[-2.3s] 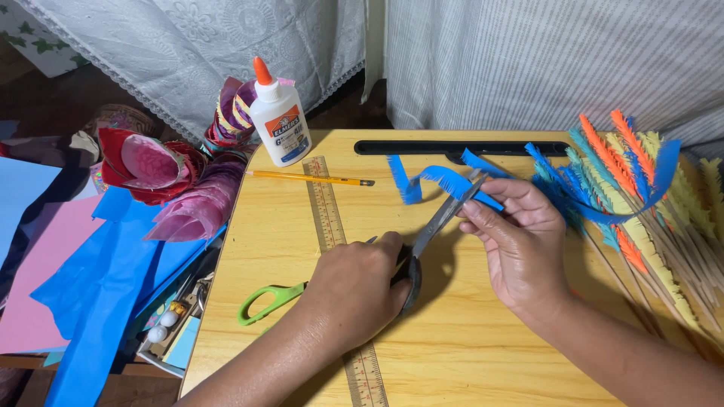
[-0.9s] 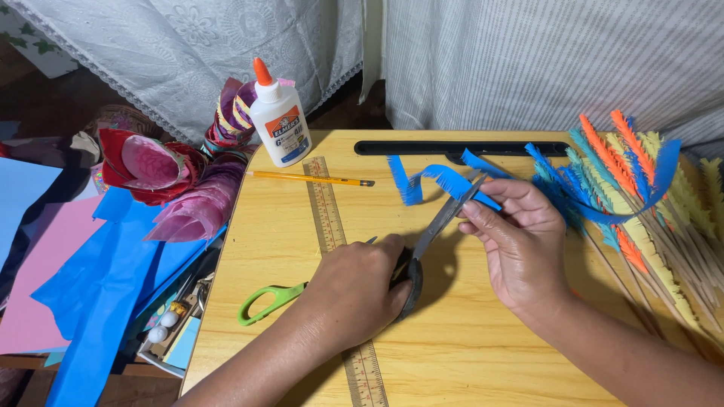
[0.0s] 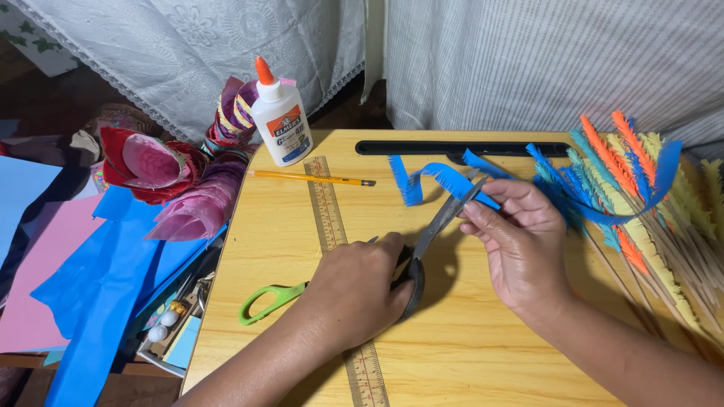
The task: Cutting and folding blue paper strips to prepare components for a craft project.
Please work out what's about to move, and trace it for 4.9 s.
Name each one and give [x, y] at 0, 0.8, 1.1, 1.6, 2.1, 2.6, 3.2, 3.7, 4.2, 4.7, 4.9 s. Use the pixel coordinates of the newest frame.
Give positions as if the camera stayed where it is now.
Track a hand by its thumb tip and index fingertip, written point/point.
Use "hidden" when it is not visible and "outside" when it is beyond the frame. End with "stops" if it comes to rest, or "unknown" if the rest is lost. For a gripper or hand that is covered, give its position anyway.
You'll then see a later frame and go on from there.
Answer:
left hand: [410, 276]/[392, 267] [410, 273]/[392, 265] [406, 273]/[391, 263] [405, 268]/[387, 261] [414, 279]/[404, 268] [416, 282]/[404, 275] [417, 281]/[405, 268] [412, 282]/[406, 273] [414, 284]/[406, 276] [414, 281]/[405, 274] [413, 278]/[402, 268]

